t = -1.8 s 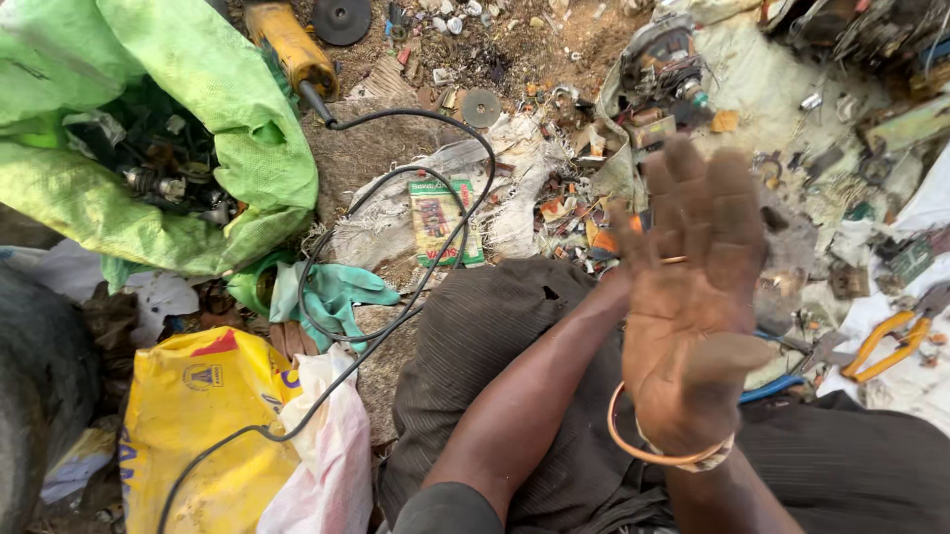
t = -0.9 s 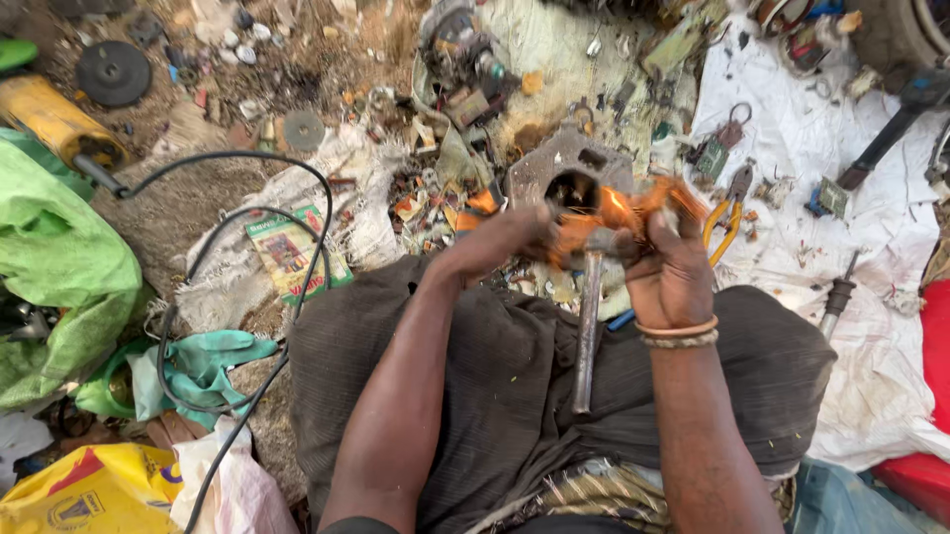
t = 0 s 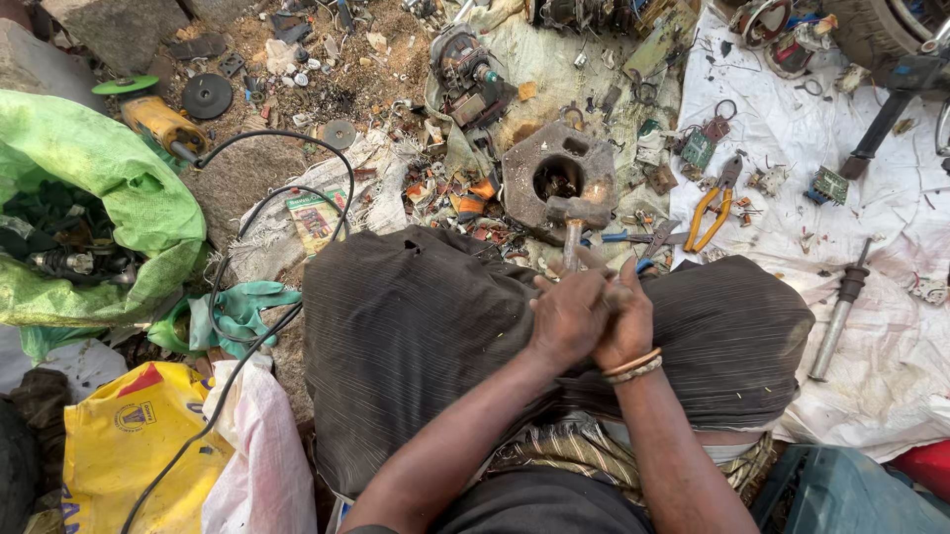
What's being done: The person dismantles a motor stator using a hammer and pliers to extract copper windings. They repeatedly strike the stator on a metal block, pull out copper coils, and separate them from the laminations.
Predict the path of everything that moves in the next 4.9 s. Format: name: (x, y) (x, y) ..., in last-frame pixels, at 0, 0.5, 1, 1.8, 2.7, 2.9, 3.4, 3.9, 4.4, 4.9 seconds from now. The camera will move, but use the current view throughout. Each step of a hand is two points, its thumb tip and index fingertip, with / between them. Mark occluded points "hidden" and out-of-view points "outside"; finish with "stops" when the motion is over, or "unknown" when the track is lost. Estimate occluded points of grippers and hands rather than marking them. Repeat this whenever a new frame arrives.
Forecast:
loose copper wire bundle: (588, 250) (602, 296) hidden hidden (505, 250) (505, 248) (535, 269) (529, 267) (530, 278) (531, 290)
left hand: (614, 293)/(605, 275) (638, 349)/(629, 280) (558, 260)/(550, 277) (498, 172)/(480, 192) (533, 201)/(540, 223) (532, 198)/(538, 225) (570, 237)/(553, 261) (568, 234)/(541, 252) (525, 191)/(511, 212) (580, 251)/(568, 274)
right hand: (628, 270)/(581, 255) (610, 280)/(578, 267) (595, 268)/(537, 270) (532, 262)/(528, 259) (542, 222)/(534, 245) (538, 253)/(537, 257) (619, 255)/(610, 250) (566, 251)/(565, 243) (624, 232)/(619, 223) (603, 239)/(603, 225)

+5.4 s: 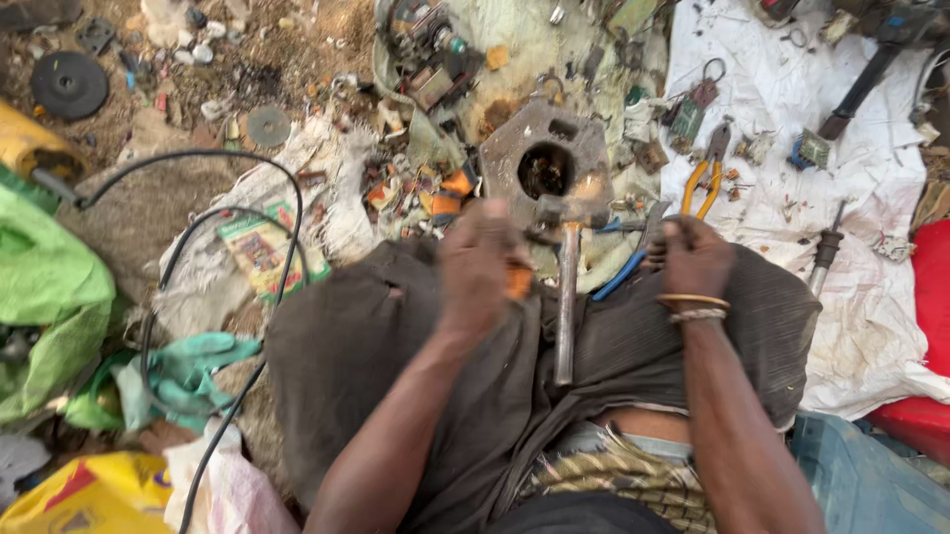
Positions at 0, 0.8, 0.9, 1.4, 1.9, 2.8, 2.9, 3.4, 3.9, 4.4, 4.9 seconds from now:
loose copper wire bundle: (515, 277) hidden hidden hidden hidden outside hidden hidden hidden hidden hidden
left hand: (498, 215)/(515, 241) (539, 275)/(537, 267) (547, 272)/(532, 266) (536, 265)/(528, 265) (537, 264)/(538, 260) outside outside (106, 430)/(49, 431) (272, 442)/(251, 422) (349, 479)/(339, 450) (436, 265)/(426, 254)
right hand: (667, 223)/(659, 220) (661, 208)/(664, 217) (661, 204)/(662, 212) (714, 417)/(713, 390) outside/(779, 533) (594, 327)/(585, 313) (581, 316)/(577, 306) (542, 377)/(523, 353) (543, 352)/(529, 329) (618, 228)/(618, 213) (564, 283)/(553, 272)

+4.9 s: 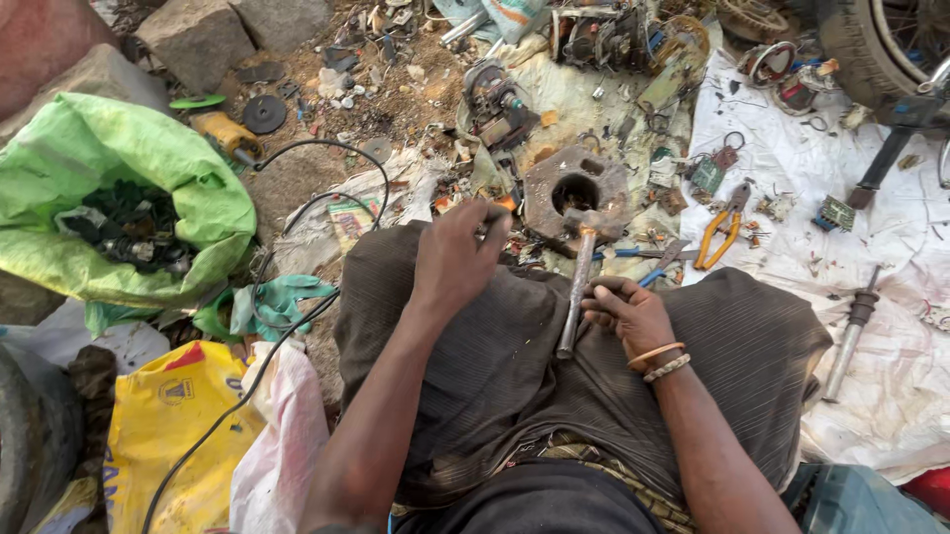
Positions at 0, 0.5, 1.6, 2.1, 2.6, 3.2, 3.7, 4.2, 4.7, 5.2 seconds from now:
metal-handled hammer: (579, 277) (579, 277) (579, 277) (580, 281) (572, 218) (537, 213) (533, 185) (573, 233) (551, 252) (551, 252)
copper coil on metal core: (505, 205) (500, 221) (541, 235) (542, 241) (545, 244) (546, 247) (549, 246) (553, 251) (549, 250) (557, 242)
left hand: (504, 224)/(498, 220) (493, 241)/(489, 232) (523, 201)/(526, 205) (529, 224)/(529, 217) (526, 226)/(530, 221) (529, 230)/(532, 224) (521, 225)/(525, 227) (539, 234)/(524, 231) (541, 238)/(531, 216) (548, 234)/(544, 225)
right hand: (603, 289)/(596, 283) (599, 292)/(591, 289) (564, 218)/(560, 214) (585, 272)/(622, 261) (577, 257)/(599, 225) (551, 253)/(572, 227) (567, 249)/(590, 220) (615, 289)/(613, 276) (555, 239)/(564, 220) (592, 214)/(594, 214)

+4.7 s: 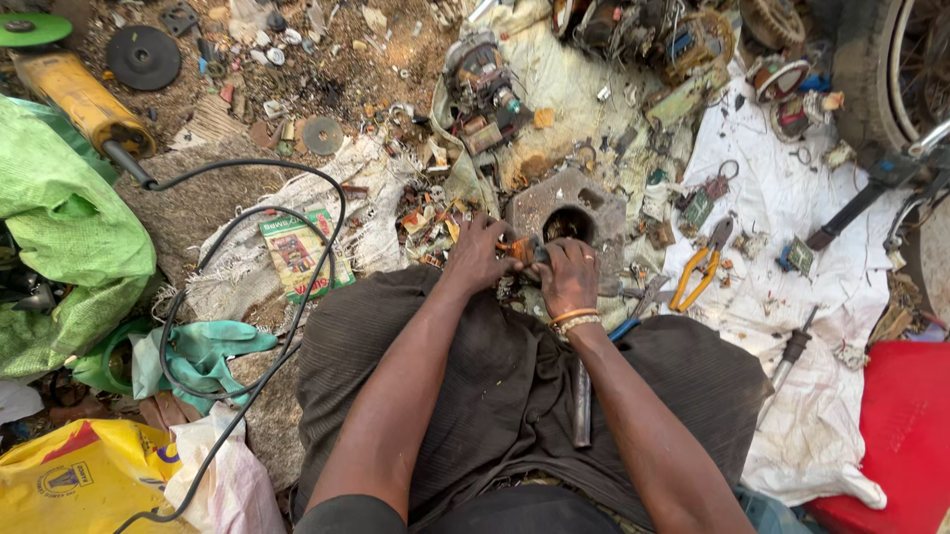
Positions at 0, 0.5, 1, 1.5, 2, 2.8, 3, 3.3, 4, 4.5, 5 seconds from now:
copper coil on metal core: (518, 252) (532, 254) (552, 276) (547, 298) (529, 302) hidden hidden hidden hidden hidden hidden
small copper winding: hidden hidden hidden hidden hidden hidden (537, 265) (556, 260) (555, 275) (563, 287) (566, 295)
left hand: (520, 260)/(508, 231) (530, 260)/(523, 244) (541, 280)/(538, 264) (540, 293)/(536, 275) (537, 301)/(529, 288) (534, 264)/(531, 249) (536, 257)/(539, 246) (541, 249)/(552, 241) (536, 253)/(541, 238) (542, 255)/(541, 247) (553, 272)/(548, 272)
right hand: (535, 261)/(547, 241) (593, 263)/(592, 257) (550, 259)/(547, 262) (547, 267)/(544, 268) (547, 271)/(561, 298) (477, 273)/(526, 180) (548, 258)/(582, 215) (549, 280)/(555, 267) (550, 285)/(553, 279) (550, 288)/(555, 279) (547, 291)/(552, 287)

